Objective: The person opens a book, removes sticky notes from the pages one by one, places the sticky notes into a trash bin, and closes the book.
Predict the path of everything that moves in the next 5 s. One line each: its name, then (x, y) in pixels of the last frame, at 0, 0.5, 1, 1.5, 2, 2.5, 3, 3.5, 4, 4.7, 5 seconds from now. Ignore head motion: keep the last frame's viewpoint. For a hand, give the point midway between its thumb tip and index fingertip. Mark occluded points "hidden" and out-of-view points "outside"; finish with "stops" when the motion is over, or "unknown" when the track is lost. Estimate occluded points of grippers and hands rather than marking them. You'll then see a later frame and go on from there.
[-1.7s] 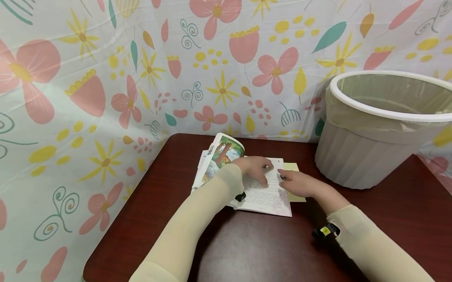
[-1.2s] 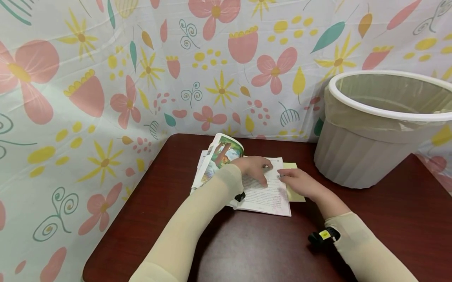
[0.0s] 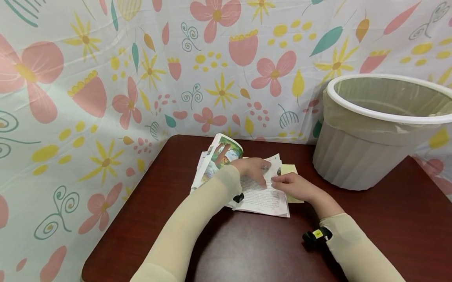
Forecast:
left hand: (277, 175) (273, 175) (257, 184) (246, 191) unknown
right hand: (278, 182) (279, 183) (279, 183) (279, 182) (282, 177) (285, 167) (271, 160) (263, 161) (245, 180) (233, 189) (231, 192)

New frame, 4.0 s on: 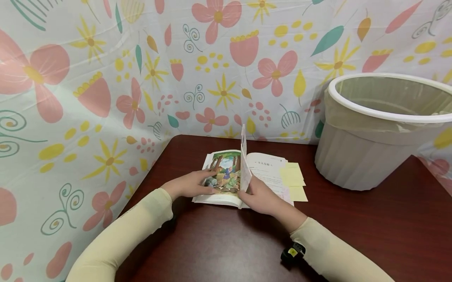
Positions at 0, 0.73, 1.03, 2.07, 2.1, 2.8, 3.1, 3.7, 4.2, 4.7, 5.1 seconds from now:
left hand: (225, 181) (211, 177) (209, 175) (249, 174) (251, 174) (276, 170) (276, 172) (277, 174) (278, 174) (281, 175) (282, 177)
right hand: (246, 179) (234, 188) (233, 191) (269, 174) (270, 173) (279, 167) (281, 167) (283, 175) (287, 171) (297, 170) (299, 169)

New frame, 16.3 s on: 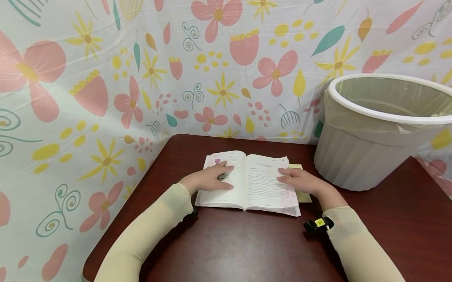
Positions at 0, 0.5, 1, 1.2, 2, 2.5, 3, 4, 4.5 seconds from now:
left hand: (241, 177) (235, 171) (235, 170) (235, 170) (234, 169) (232, 168) (231, 168) (217, 165) (231, 167)
right hand: (285, 173) (289, 170) (289, 162) (290, 158) (267, 164) (251, 171) (247, 179) (239, 195) (257, 183)

